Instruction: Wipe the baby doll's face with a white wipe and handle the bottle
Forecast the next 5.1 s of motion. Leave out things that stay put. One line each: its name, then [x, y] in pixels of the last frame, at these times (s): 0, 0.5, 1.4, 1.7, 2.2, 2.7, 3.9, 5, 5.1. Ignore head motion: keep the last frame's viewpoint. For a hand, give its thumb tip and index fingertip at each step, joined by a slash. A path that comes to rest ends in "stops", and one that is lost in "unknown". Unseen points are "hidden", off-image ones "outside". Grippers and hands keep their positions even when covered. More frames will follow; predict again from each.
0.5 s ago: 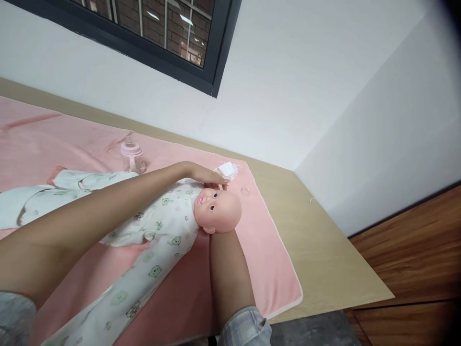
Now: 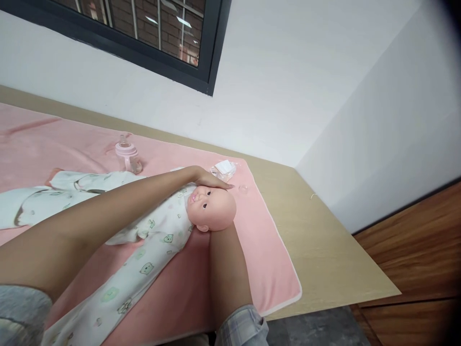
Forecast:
white wipe: [224, 167] [224, 167] [224, 167] [224, 167] [219, 169] [214, 162] [195, 201] [195, 195] [196, 196]

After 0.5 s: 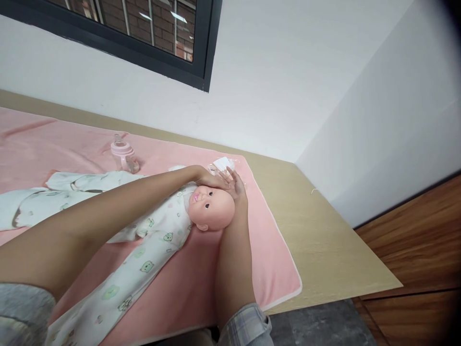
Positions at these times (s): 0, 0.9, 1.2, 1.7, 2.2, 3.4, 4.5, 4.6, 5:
white wipe: [222, 163] [222, 163] [222, 163] [217, 166] [211, 159] [192, 199] [192, 193] stops
right hand: [232, 169]/[225, 168] [235, 171]/[227, 169] [232, 172]/[224, 168] [233, 171]/[223, 169] [233, 171]/[223, 168] [227, 172]/[221, 170] [222, 173]/[215, 173] stops

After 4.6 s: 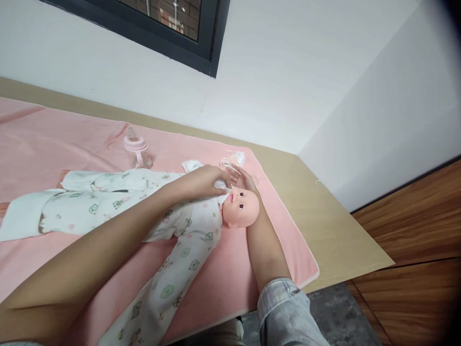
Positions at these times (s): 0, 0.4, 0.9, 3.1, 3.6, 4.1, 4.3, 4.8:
left hand: [224, 190]/[228, 191] [224, 189]/[231, 191] [231, 191]/[237, 193] [222, 194]/[226, 197] [223, 190]/[229, 191] [227, 191]/[234, 194] stops

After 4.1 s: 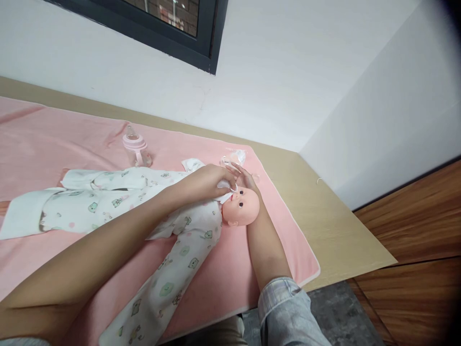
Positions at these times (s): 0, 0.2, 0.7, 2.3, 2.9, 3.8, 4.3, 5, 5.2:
pink baby bottle: [135, 146] [135, 146] [135, 146] [135, 146] [135, 146] [135, 146] [124, 145] [141, 118] [167, 125]
clear plastic bottle cap: hidden hidden hidden hidden hidden [254, 174] [257, 174] [260, 157] [259, 142]
white wipe: [225, 191] [226, 193] [226, 192] [244, 174] [235, 159] stops
left hand: [227, 189]/[234, 192] [230, 192]/[236, 196] [230, 190]/[236, 193] [202, 150]/[203, 142] [169, 126]/[166, 123] unknown
right hand: [236, 162]/[229, 161] [238, 163]/[230, 162] [237, 164]/[231, 162] [246, 171]/[244, 166] [242, 167]/[241, 159] [261, 164]/[260, 160] [251, 178]/[258, 169] [255, 157]/[261, 152] [252, 147]/[260, 134]

